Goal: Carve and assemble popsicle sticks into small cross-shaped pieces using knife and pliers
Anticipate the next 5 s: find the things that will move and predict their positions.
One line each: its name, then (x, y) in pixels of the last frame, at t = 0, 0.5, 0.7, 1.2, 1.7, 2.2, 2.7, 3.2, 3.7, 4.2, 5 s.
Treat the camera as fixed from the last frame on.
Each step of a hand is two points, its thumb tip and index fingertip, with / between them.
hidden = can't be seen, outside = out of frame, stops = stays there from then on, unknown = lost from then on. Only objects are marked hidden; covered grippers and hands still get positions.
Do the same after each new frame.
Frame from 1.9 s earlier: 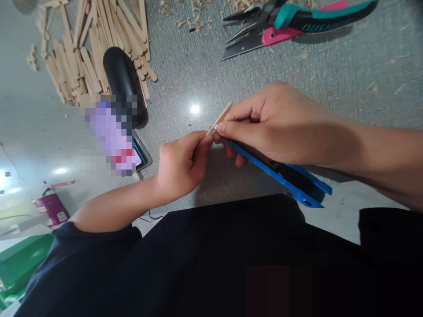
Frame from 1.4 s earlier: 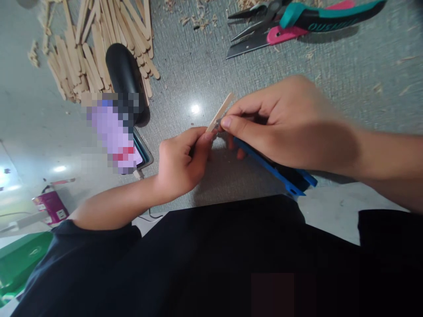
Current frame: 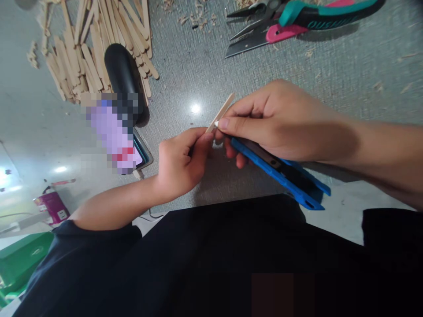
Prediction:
blue utility knife: (274, 167) (286, 156) (272, 154) (272, 160) (266, 148) (274, 139) hidden (262, 149) (261, 111) (272, 56) (263, 75)
slotted popsicle stick: (220, 114) (217, 109) (219, 107) (221, 114) (220, 111) (221, 124) (208, 117) (196, 115) (206, 119) (217, 111) (193, 103)
teal-handled needle-nose pliers: (292, 14) (292, 14) (292, 14) (292, 14) (292, 14) (292, 14) (292, 14) (292, 14) (292, 14) (292, 14) (285, 4)
left hand: (218, 132)/(221, 144) (212, 126)/(218, 135) (212, 126)/(218, 137) (218, 131)/(220, 145) (208, 127)/(210, 147) (218, 137)/(212, 134) (188, 117)/(189, 135) (168, 108)/(177, 126) (201, 113)/(194, 128) (210, 118)/(203, 122) (195, 112)/(186, 131)
right hand: (201, 130)/(221, 149) (198, 110)/(222, 135) (206, 121)/(221, 140) (216, 128)/(228, 152) (220, 116)/(225, 135) (218, 104)/(227, 117) (199, 103)/(225, 118) (204, 116)/(224, 129) (219, 113)/(225, 123) (238, 65)/(248, 67) (269, 46)/outside

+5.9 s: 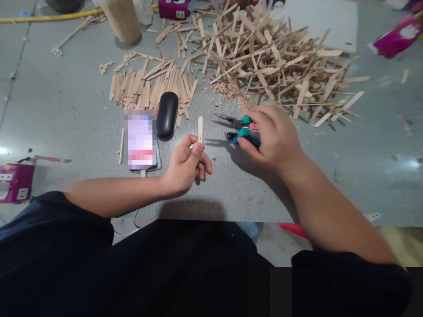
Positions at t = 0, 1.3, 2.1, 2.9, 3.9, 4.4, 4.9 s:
slotted popsicle stick: (200, 134) (206, 150) (221, 141) (226, 153) (225, 161) (223, 161) (226, 158)
teal-handled needle-nose pliers: (245, 127) (234, 147) (251, 144) (245, 151) hidden hidden (244, 157)
left hand: (209, 135)/(195, 149) (200, 135)/(193, 137) (212, 141)/(204, 154) (215, 145)/(207, 157) (212, 155)/(203, 164) (203, 157)/(200, 165) (210, 151)/(206, 170)
right hand: (237, 139)/(234, 117) (232, 159)/(222, 144) (247, 152)/(244, 149) (244, 162)/(241, 157) unknown

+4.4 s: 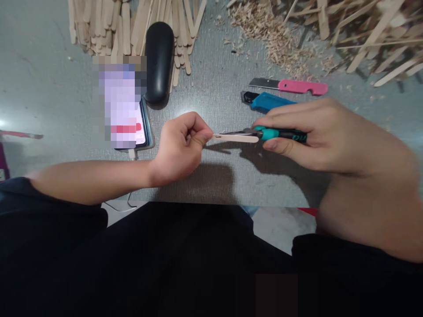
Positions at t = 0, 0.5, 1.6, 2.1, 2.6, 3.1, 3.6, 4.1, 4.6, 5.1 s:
slotted popsicle stick: (233, 138) (241, 135) (203, 97) (196, 97) (214, 134) (216, 128) (207, 122) (237, 133) (232, 130) (224, 107)
teal-handled needle-nose pliers: hidden (274, 133) (245, 116) (238, 124) (257, 133) (264, 127) (291, 94) (281, 108) (282, 110) (271, 94)
left hand: (206, 132)/(202, 143) (218, 125)/(209, 152) (214, 116)/(208, 136) (215, 116)/(211, 135) (204, 100)/(196, 118) (210, 102)/(193, 124) (194, 98)/(188, 123) (213, 134)/(207, 131) (215, 120)/(207, 127) (207, 100)/(194, 113)

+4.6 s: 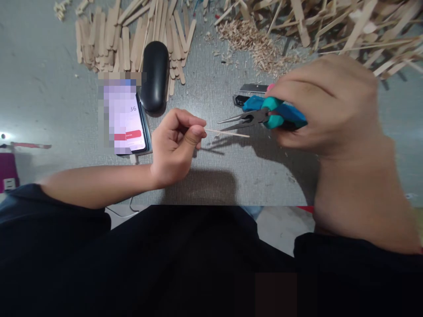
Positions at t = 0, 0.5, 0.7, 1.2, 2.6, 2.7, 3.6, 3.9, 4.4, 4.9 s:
slotted popsicle stick: (223, 133) (216, 112) (217, 115) (219, 123) (208, 115) (209, 118) (218, 124) (221, 129) (220, 129) (209, 127)
teal-handled needle-nose pliers: (270, 113) (260, 99) (270, 86) (281, 84) (287, 79) stops
plain popsicle stick: hidden hidden hidden hidden (224, 6) (270, 15) (234, 131) (233, 141) (231, 154) (355, 220)
left hand: (206, 124)/(201, 131) (200, 107)/(189, 119) (203, 113)/(195, 119) (204, 123)/(199, 125) (203, 123)/(204, 135) (206, 128)/(207, 132) (217, 133)/(210, 141) (224, 135)/(214, 142) (212, 134)/(206, 146) (203, 133)/(200, 143)
right hand: (268, 112)/(256, 100) (244, 117)/(256, 90) (250, 102)/(263, 75) (260, 99)/(272, 78) (235, 6)/(231, 14) (271, 25)/(271, 30) (247, 139)/(233, 149) (231, 137)/(217, 140) (242, 160)/(223, 157) (345, 232)/(316, 218)

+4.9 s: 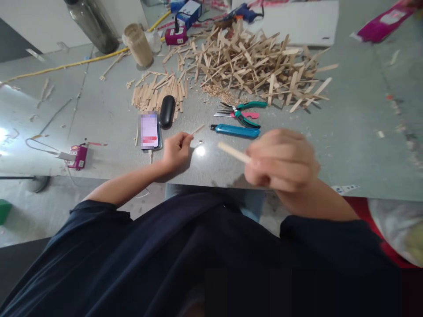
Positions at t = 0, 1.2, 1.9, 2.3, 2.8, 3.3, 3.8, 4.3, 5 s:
blue utility knife: (236, 131) (230, 131) (225, 121) (220, 119) (220, 129) (221, 126) (234, 113) (222, 128) (223, 125)
slotted popsicle stick: (196, 131) (200, 116) (197, 115) (195, 114) (201, 117) (203, 119) stops
plain popsicle stick: (237, 153) (216, 136) stops
left hand: (192, 134)/(192, 141) (202, 117)/(203, 133) (196, 116)/(204, 130) (195, 113)/(202, 129) (200, 121)/(203, 136) (202, 123)/(200, 139) stops
right hand: (238, 162)/(230, 160) (222, 135)/(227, 128) (222, 133)/(215, 104) (216, 134)/(209, 107) (215, 135)/(210, 126) (219, 129)/(213, 125) (229, 121)/(227, 103) (220, 130)/(211, 125) (222, 129)/(212, 122)

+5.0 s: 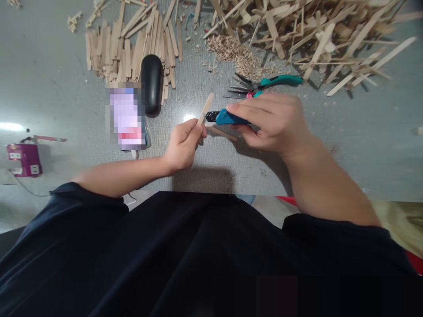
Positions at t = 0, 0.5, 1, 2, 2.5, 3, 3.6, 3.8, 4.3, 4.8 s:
blue utility knife: (233, 118) (235, 113) (266, 70) (244, 80) (239, 88) (260, 82) (272, 71) (259, 77) (225, 110) (225, 108)
slotted popsicle stick: (205, 111) (205, 110) (205, 102) (189, 111) stops
plain popsicle stick: (223, 134) (223, 134) (223, 134) (223, 134) (223, 134) (223, 134) (223, 134) (223, 134) (223, 134) (214, 132)
left hand: (207, 121)/(201, 139) (211, 120)/(201, 139) (208, 113)/(206, 119) (230, 190)/(228, 180) (250, 187)/(250, 179) (237, 196)/(240, 188) (214, 177)/(212, 173) (199, 162)/(198, 163) (196, 159)/(194, 164) (208, 174)/(206, 168)
right hand: (231, 124)/(218, 112) (234, 114)/(225, 98) (251, 86)/(251, 65) (236, 99)/(235, 74) (231, 106)/(230, 79) (251, 93)/(238, 76) (251, 90)/(256, 72) (239, 97)/(252, 83) (217, 136)/(232, 124) (222, 133)/(228, 123)

